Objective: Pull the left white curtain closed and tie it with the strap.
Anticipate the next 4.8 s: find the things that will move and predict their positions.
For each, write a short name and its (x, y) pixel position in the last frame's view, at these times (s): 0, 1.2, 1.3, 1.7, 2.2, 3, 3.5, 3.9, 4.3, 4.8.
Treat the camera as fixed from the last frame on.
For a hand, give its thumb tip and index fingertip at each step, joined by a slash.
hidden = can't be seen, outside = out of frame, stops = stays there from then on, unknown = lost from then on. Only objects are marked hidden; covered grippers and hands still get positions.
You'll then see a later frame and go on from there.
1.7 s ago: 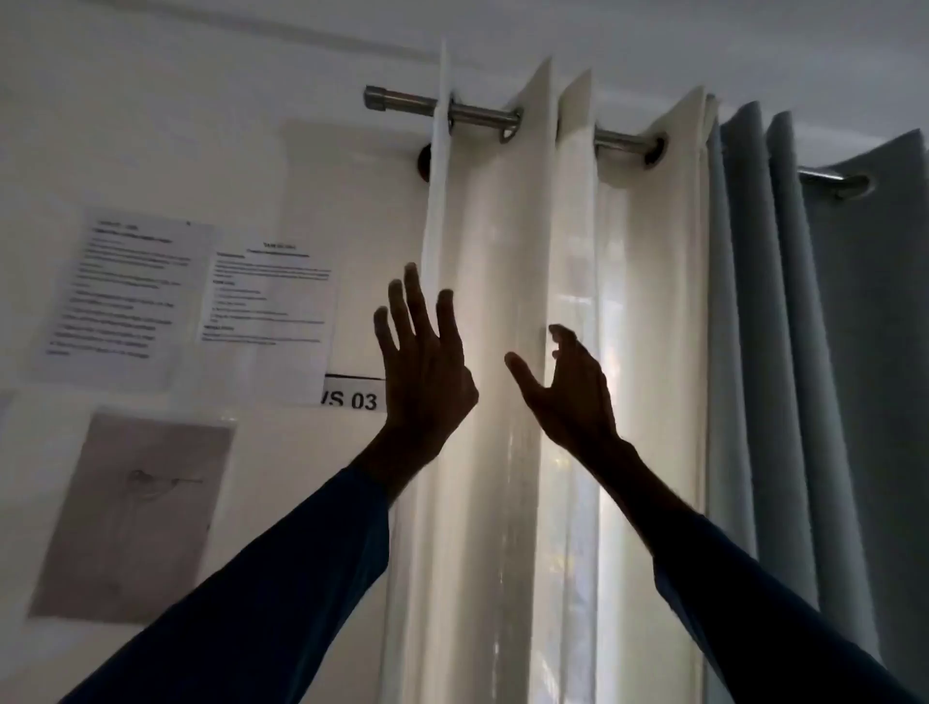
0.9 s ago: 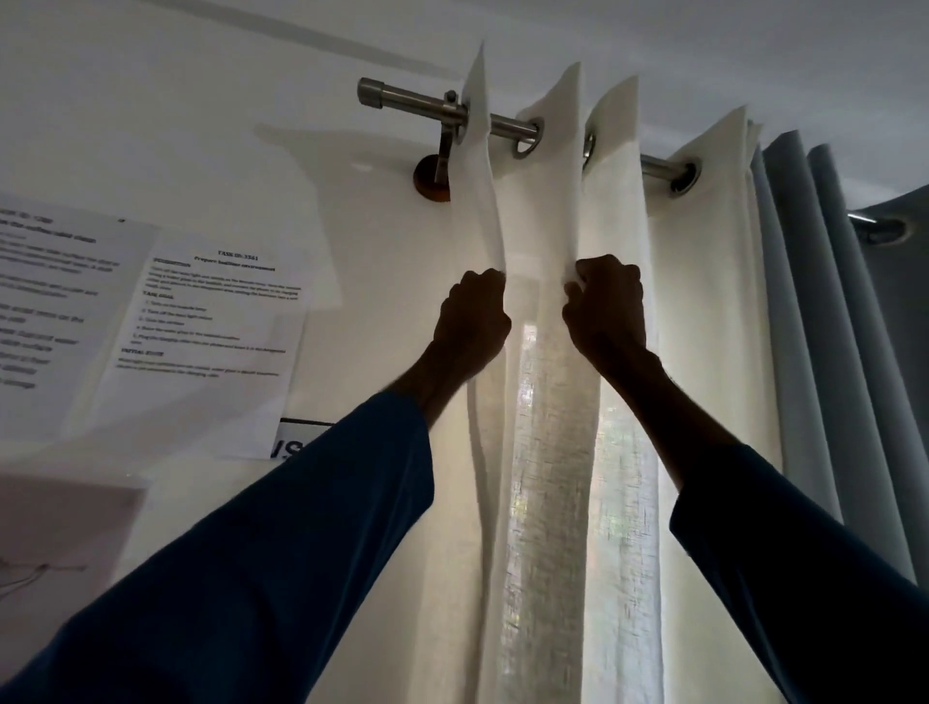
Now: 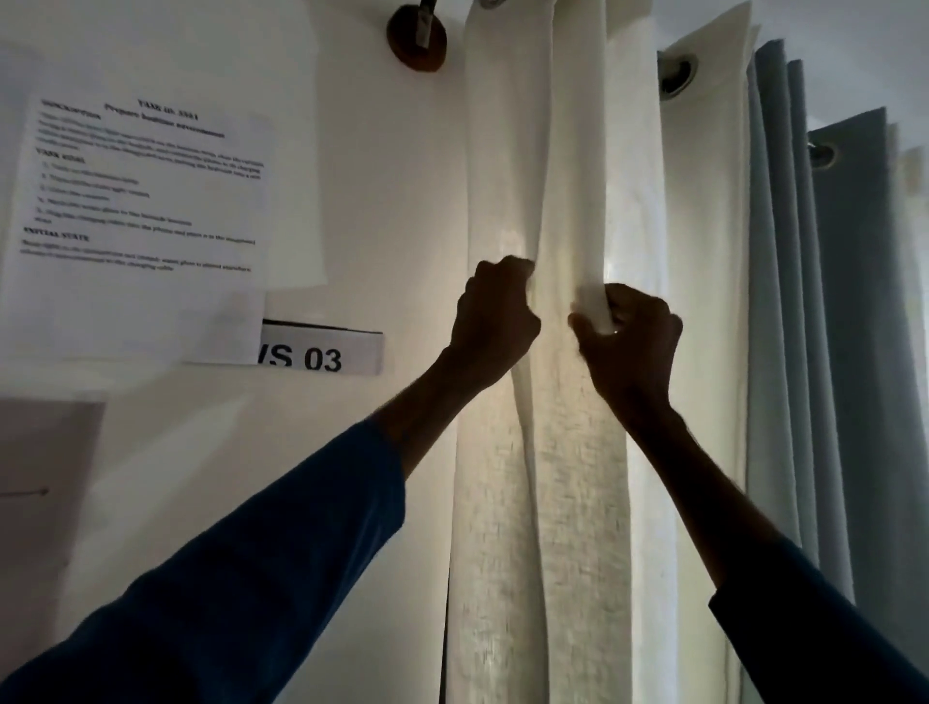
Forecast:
white curtain: (573, 377) (563, 393) (561, 367) (589, 384) (584, 396) (566, 354) (566, 366) (572, 394) (577, 384) (583, 345)
left hand: (508, 303)/(517, 285) (540, 308)/(503, 270) (521, 287)/(489, 245) (517, 232)/(508, 265) (551, 215)/(535, 263) (488, 252)/(476, 256) (511, 260)/(496, 259) (531, 288)/(527, 299) (551, 283)/(527, 284) (528, 282)/(505, 285)
right hand: (581, 316)/(595, 329) (573, 287)/(592, 261) (582, 247)/(594, 233) (538, 253)/(532, 247) (531, 285)/(530, 292) (589, 281)/(602, 283) (591, 275)/(588, 281) (574, 287)/(567, 312) (569, 309)/(550, 311) (676, 296)/(696, 301)

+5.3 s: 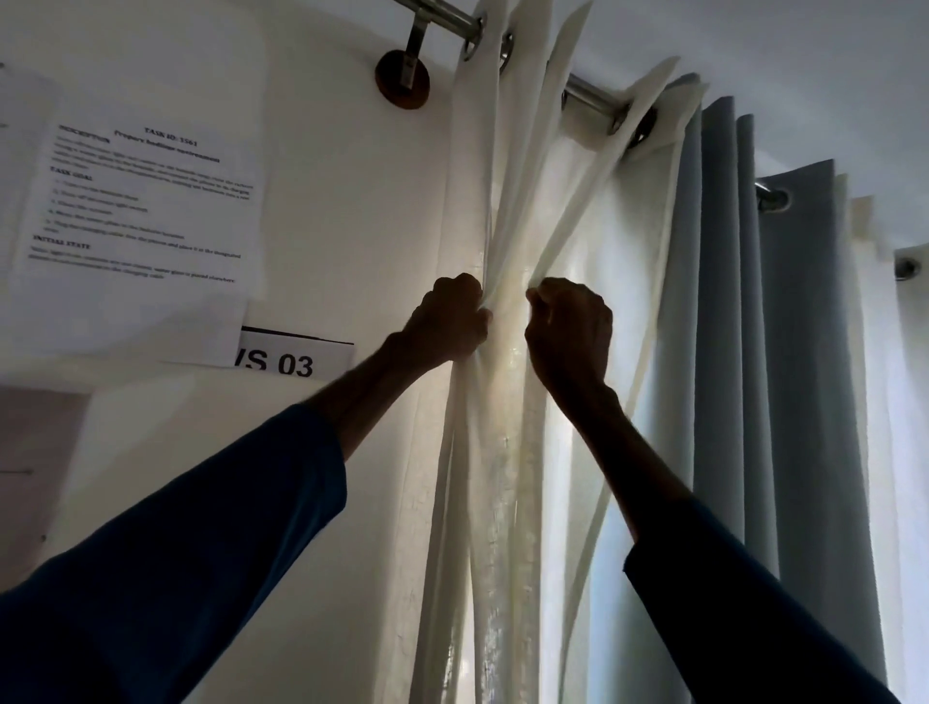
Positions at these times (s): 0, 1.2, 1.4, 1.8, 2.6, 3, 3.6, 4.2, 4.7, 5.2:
white curtain: (515, 377) (520, 420) (524, 411) (558, 389) (482, 386) (489, 393) (496, 391) (505, 404) (513, 466) (485, 643)
left hand: (487, 309)/(467, 310) (554, 288)/(513, 312) (525, 312)/(507, 306) (521, 299)/(494, 302) (491, 300)/(477, 313) (514, 296)/(492, 319) (509, 322)/(496, 322) (494, 314)/(475, 309) (491, 358)/(479, 337) (511, 425)/(497, 412)
right hand: (549, 296)/(550, 321) (525, 335)/(515, 342) (531, 341)/(521, 334) (650, 348)/(701, 333) (503, 290)/(501, 300) (516, 344)/(524, 335) (534, 356)/(548, 337) (514, 351)/(512, 363) (513, 377)/(536, 383) (508, 459)/(517, 441)

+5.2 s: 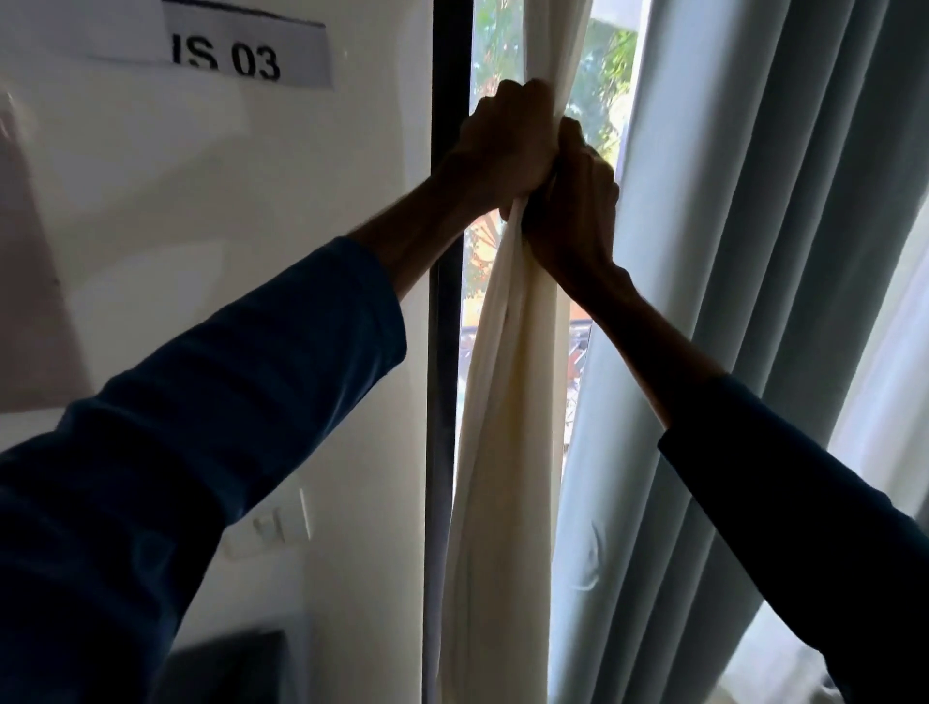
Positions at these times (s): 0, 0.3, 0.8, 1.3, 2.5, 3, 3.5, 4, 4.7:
white curtain: (515, 348) (517, 417) (518, 481) (504, 497) (529, 497) (524, 494) (525, 487) (516, 493) (516, 503)
white fabric strap: hidden hidden hidden hidden hidden (489, 584) (463, 601) (444, 580) (485, 600)
left hand: (544, 120)/(524, 109) (534, 225)/(517, 222) (537, 259)/(524, 289) (565, 349)/(524, 365) (494, 573)/(487, 579) (497, 605)/(489, 611) (475, 583)/(470, 567) (464, 580)/(463, 569) (487, 609)/(499, 597)
right hand: (540, 163)/(550, 144) (525, 244)/(553, 220) (536, 324)/(549, 295) (498, 416)/(515, 400) (502, 528)/(517, 532) (501, 536)/(500, 547) (498, 531)/(498, 539) (484, 564)/(485, 566) (490, 579)/(486, 587)

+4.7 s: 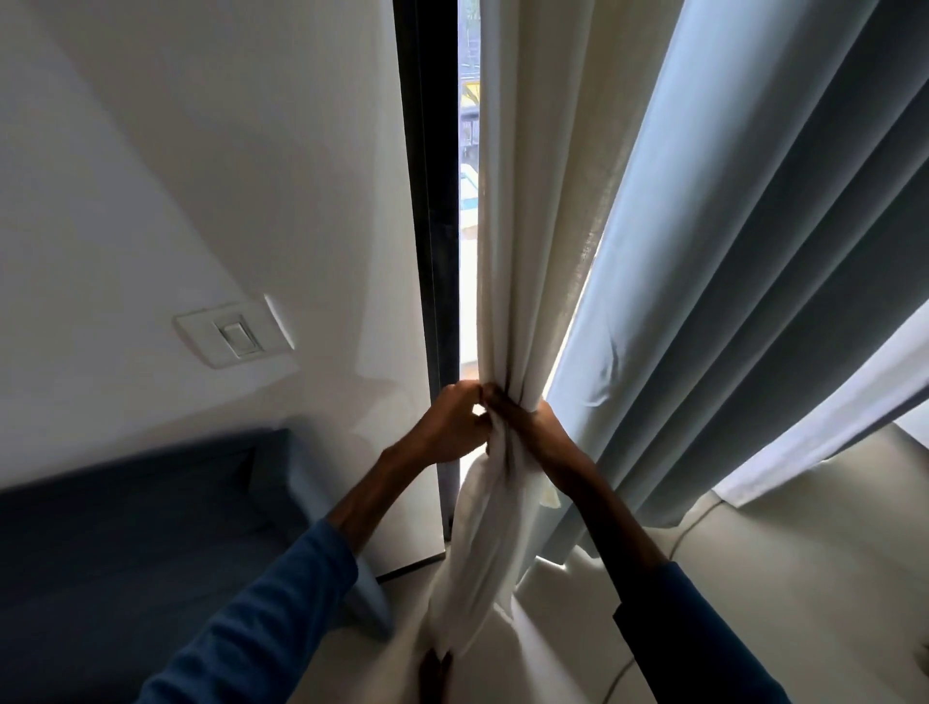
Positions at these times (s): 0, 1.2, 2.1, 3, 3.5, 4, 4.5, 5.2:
white curtain: (523, 312) (511, 309) (501, 308) (527, 306) (535, 307) (534, 310) (512, 305) (510, 309)
white fabric strap: (482, 409) (546, 411) (486, 512) (493, 423) (504, 431) (504, 424) (537, 391) (549, 433)
left hand: (483, 418)/(497, 407) (514, 406)/(503, 380) (507, 371)/(495, 393) (497, 415)/(500, 410) (493, 401)/(494, 381) (490, 425)/(503, 398) (509, 395)/(509, 374) (516, 367)/(494, 376)
right hand: (485, 392)/(484, 397) (537, 426)/(545, 405) (439, 516)/(434, 501) (500, 430)/(500, 422) (484, 438)/(489, 440) (480, 424)/(486, 410) (557, 397)/(546, 387) (507, 444)/(505, 433)

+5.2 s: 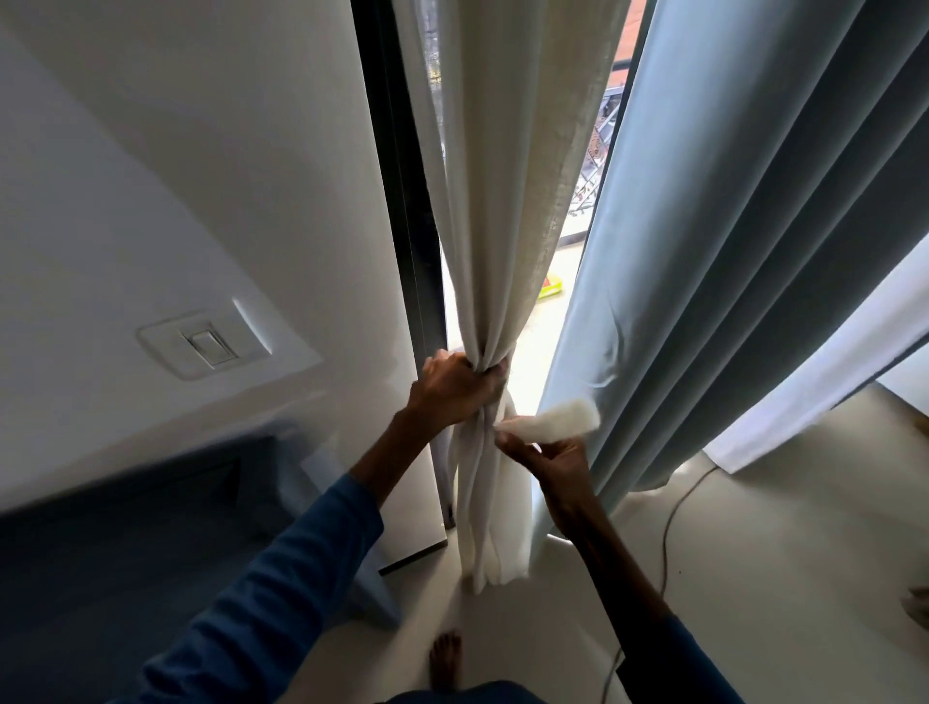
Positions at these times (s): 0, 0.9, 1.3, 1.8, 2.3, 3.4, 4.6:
white curtain: (496, 298) (487, 304) (486, 302) (490, 293) (513, 293) (499, 281) (475, 277)
white fabric strap: (544, 424) (490, 415) (480, 417) (481, 428) (505, 415) (513, 406) (493, 385)
left hand: (507, 358)/(484, 368) (491, 407)/(483, 420) (478, 414)/(480, 405) (467, 400)/(466, 389) (502, 403)/(505, 397) (501, 365)/(493, 394) (494, 368)/(485, 389)
right hand: (502, 438)/(499, 427) (480, 422)/(483, 394) (488, 421)/(480, 409) (478, 443)/(471, 432) (496, 425)/(501, 389) (499, 403)/(503, 404) (508, 373)/(495, 369)

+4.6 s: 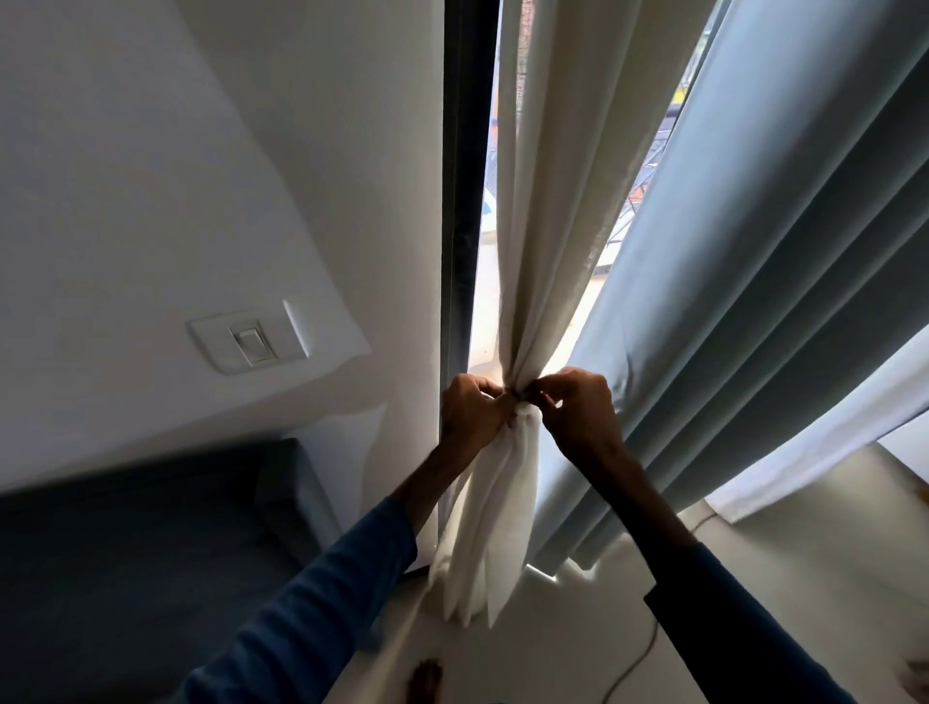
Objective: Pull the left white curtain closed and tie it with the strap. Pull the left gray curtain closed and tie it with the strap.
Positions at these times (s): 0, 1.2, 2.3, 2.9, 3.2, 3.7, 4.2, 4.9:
white fabric strap: (523, 409) (512, 392) hidden hidden hidden hidden hidden hidden
left hand: (525, 392)/(514, 413) (515, 386)/(510, 404) (620, 292)/(621, 283) outside unknown
right hand: (538, 400)/(526, 394) (523, 398)/(506, 385) (664, 281)/(649, 259) outside unknown

